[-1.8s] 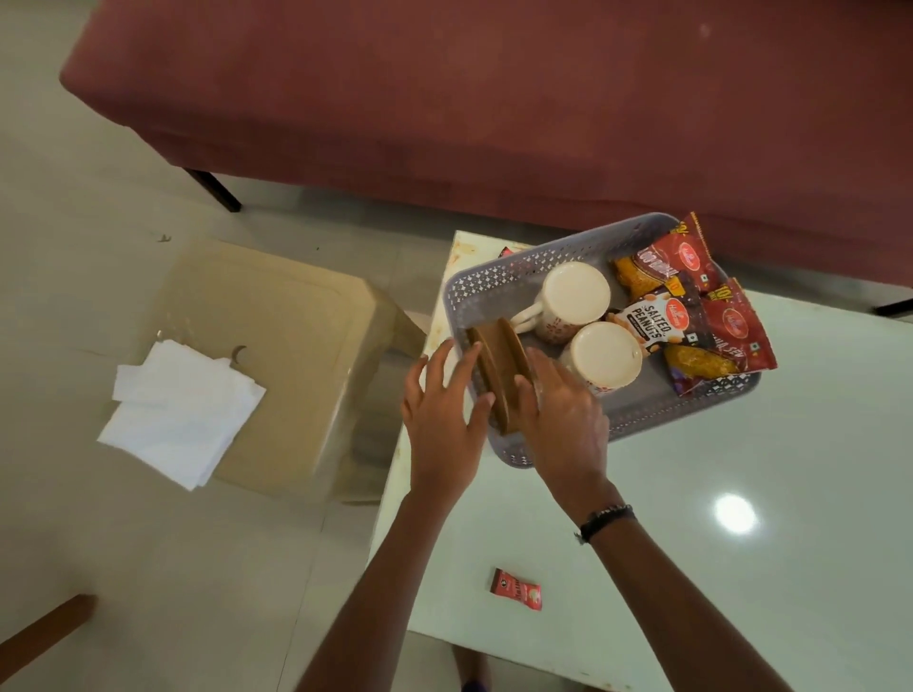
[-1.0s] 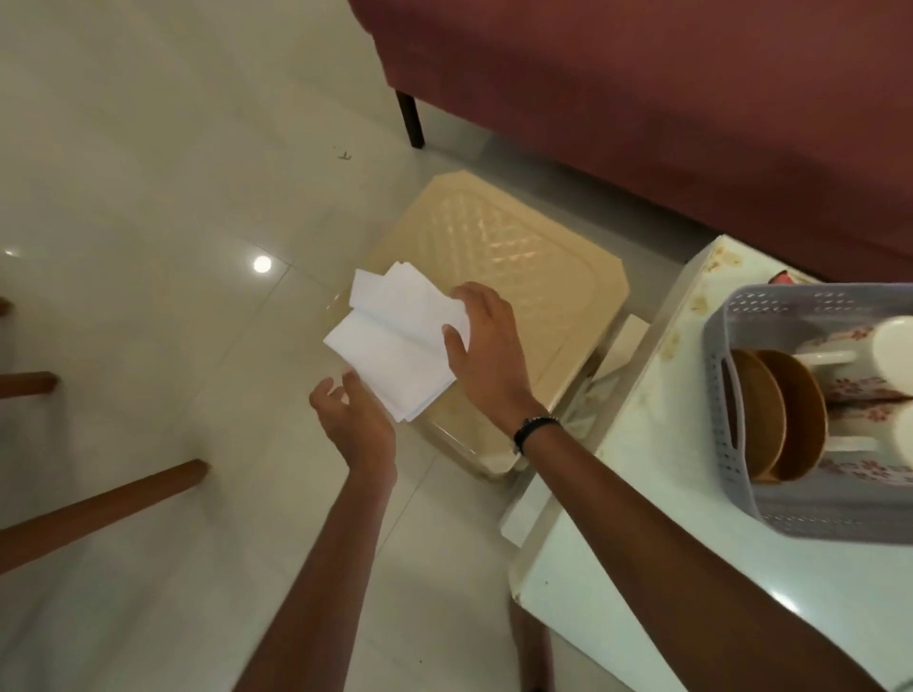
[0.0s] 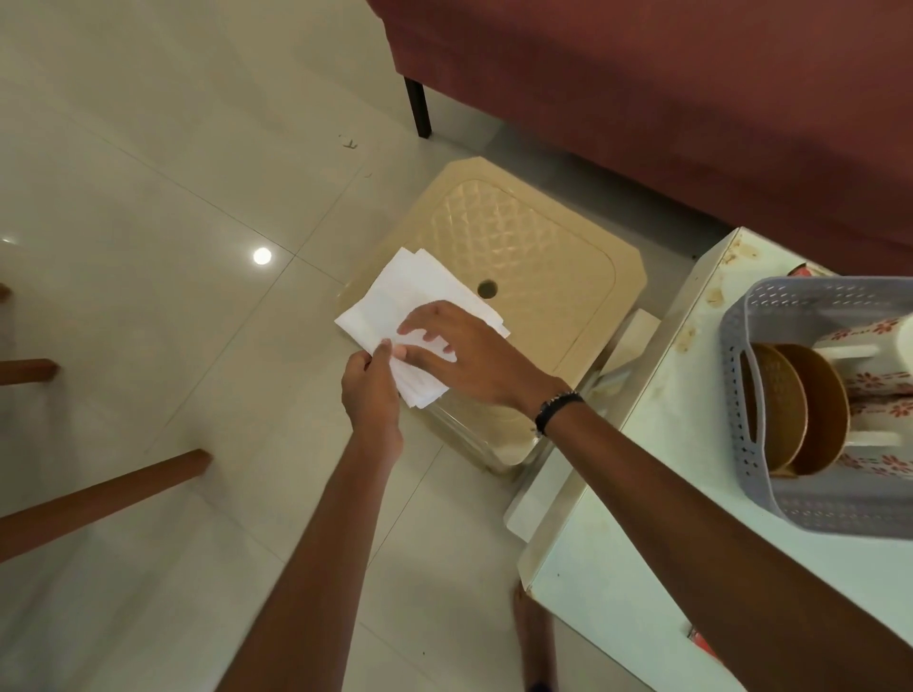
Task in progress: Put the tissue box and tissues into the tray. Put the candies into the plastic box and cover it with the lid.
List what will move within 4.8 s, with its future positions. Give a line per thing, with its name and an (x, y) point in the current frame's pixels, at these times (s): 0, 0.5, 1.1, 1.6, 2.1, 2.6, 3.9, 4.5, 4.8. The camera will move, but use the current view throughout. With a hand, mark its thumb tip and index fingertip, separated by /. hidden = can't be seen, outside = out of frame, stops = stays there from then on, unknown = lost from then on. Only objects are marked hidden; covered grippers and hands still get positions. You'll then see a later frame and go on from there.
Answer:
stack of white tissues: (417, 322) (423, 317) (575, 315) outside (867, 400) (885, 422) outside outside outside
brown wooden tissue holder: (796, 410) (796, 410) (796, 410) (796, 410) (796, 410) (796, 410) outside outside outside
gray perforated plastic tray: (839, 408) (839, 408) (839, 408) (839, 408) (839, 408) (839, 408) outside outside outside
left hand: (389, 339)/(392, 341) (411, 338)/(402, 330) (524, 340)/(519, 307) (882, 418)/(857, 370) (844, 406)/(826, 385) (814, 404)/(814, 387) outside outside outside
right hand: (399, 347)/(399, 327) (423, 342)/(415, 331) (596, 311)/(594, 300) (907, 400)/outside (850, 411)/(855, 407) (912, 400)/(891, 404) outside outside outside

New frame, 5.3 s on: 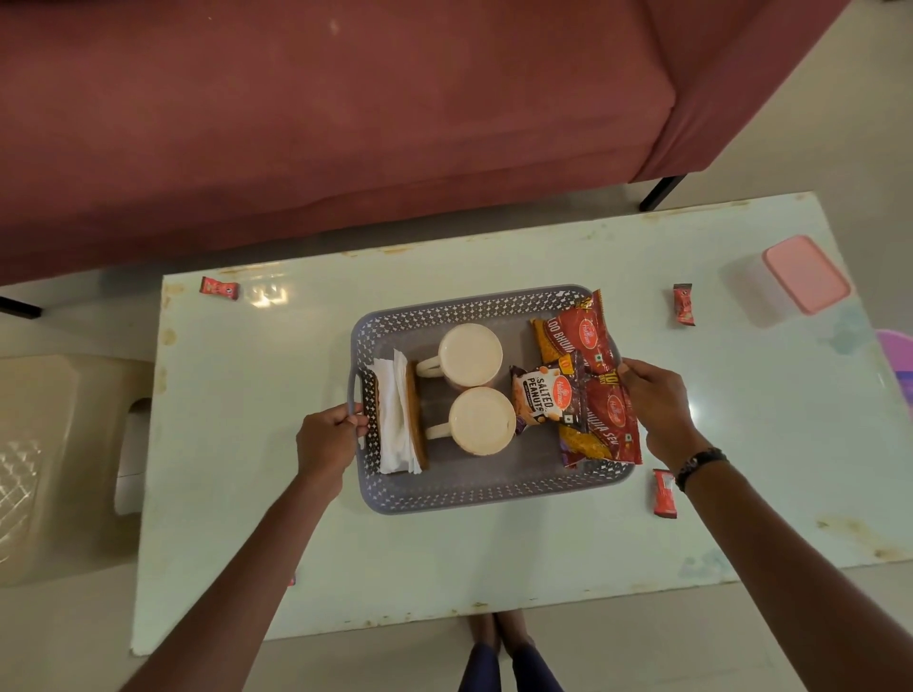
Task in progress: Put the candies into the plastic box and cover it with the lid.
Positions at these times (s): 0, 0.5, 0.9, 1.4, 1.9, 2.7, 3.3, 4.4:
clear plastic box: (790, 282) (790, 282) (790, 282) (790, 282) (787, 278) (763, 391) (753, 386) (709, 375)
pink plastic lid: (806, 274) (806, 274) (806, 274) (806, 274) (801, 269) (797, 386) (810, 379) (804, 347)
left hand: (352, 419)/(362, 408) (348, 425)/(358, 413) (349, 424)/(359, 414) (567, 349)/(563, 320) (754, 348)/(753, 327) (779, 343)/(753, 364) (742, 350)/(746, 366) (724, 364)/(686, 367)
right hand: (623, 361)/(604, 365) (623, 366)/(606, 367) (628, 367)/(611, 366) (705, 346)/(698, 333) (785, 295)/(812, 249) (802, 395)/(803, 353) (821, 388)/(799, 350) (813, 349)/(808, 352)

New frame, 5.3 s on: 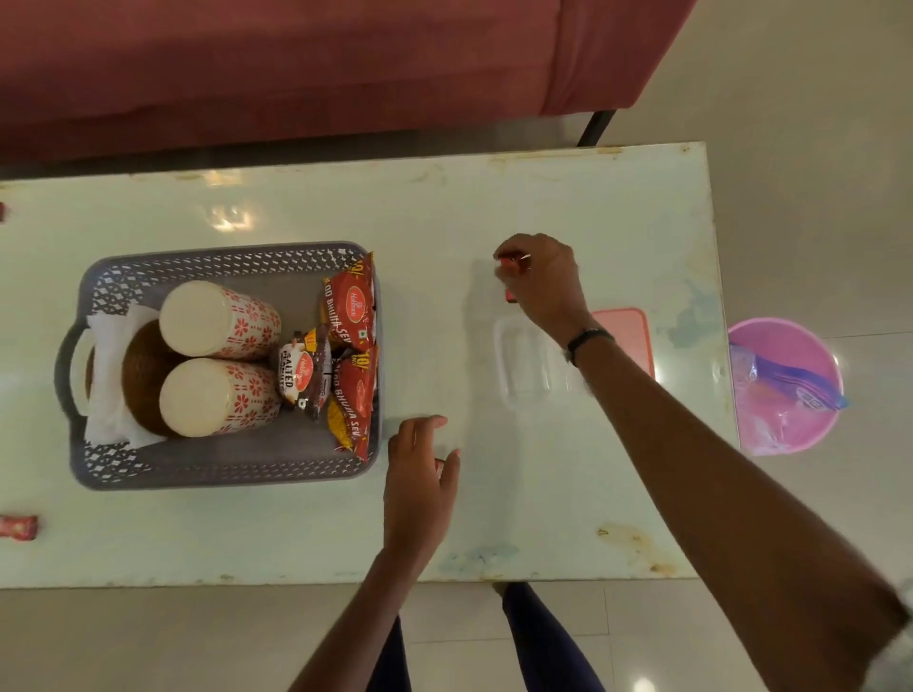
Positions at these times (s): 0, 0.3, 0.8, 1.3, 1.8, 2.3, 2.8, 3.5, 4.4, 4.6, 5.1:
red wrapped candy: (17, 526) (17, 526) (17, 526) (17, 526) (29, 526) (29, 435) (28, 358) (1, 371) (494, 350) (521, 366) (521, 366)
red wrapped candy: outside outside outside outside outside outside outside (14, 359) (545, 367) (582, 361) (538, 381)
red wrapped candy: (511, 275) (539, 354) (534, 363) (529, 371) stops
red wrapped candy: (438, 472) (438, 469) (526, 372) stops
left hand: (456, 446)/(446, 415) (460, 475)/(450, 456) (544, 383)/(523, 352) (293, 381)/(283, 360) (16, 523)/outside outside (7, 360)/(2, 367) outside (492, 358)/(498, 364) (506, 360)/(500, 354) (502, 372)/(487, 342)
right hand: (512, 268)/(501, 263) (527, 348)/(526, 333) (576, 346)/(571, 327) (339, 342)/(331, 329) outside outside outside (12, 368)/(10, 361) (544, 376)/(544, 374) (587, 362)/(585, 364) (588, 366)/(646, 330)

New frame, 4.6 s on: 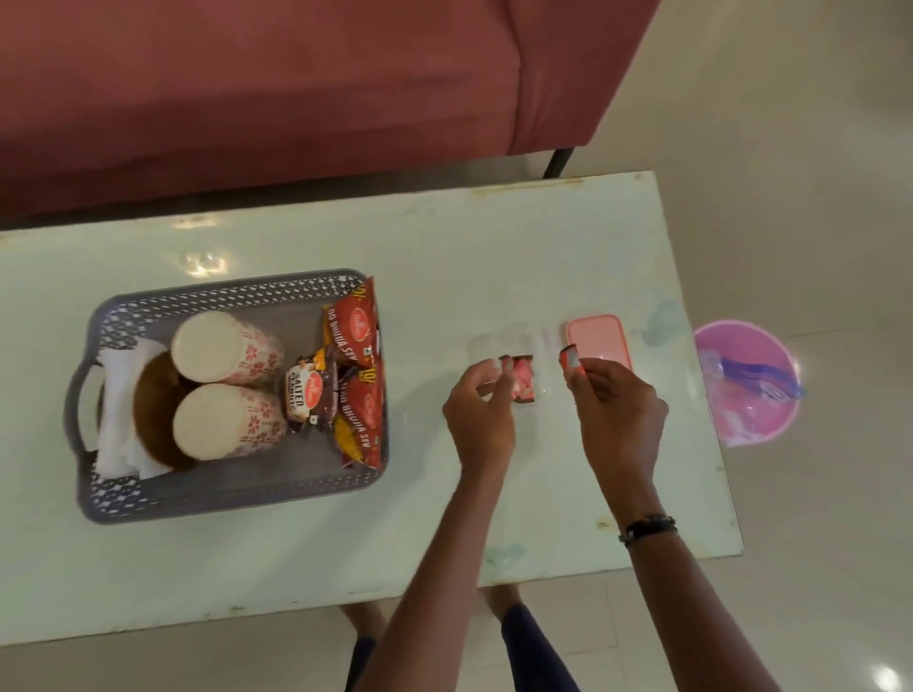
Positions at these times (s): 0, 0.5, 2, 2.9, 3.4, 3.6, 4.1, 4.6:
clear plastic box: (519, 365) (519, 365) (522, 369) (526, 371) (522, 374) (523, 375) (452, 371) (419, 374)
pink plastic lid: (598, 352) (599, 350) (532, 357) (534, 359) (531, 361) (534, 364) (454, 362) (418, 367)
red wrapped candy: (572, 361) (534, 384) hidden hidden hidden hidden hidden hidden
left hand: (505, 364)/(498, 360) (500, 377)/(484, 352) (512, 360)/(506, 344) (505, 357)/(507, 308) (505, 334)/(510, 330) (499, 331)/(507, 327) (489, 422)/(478, 380) (444, 411)/(433, 359)
right hand: (578, 359)/(576, 361) (576, 368)/(624, 333) (521, 382)/(531, 341) (525, 384)/(533, 343) (524, 385)/(533, 341) (531, 380)/(536, 335) (494, 379)/(489, 345) (447, 379)/(450, 346)

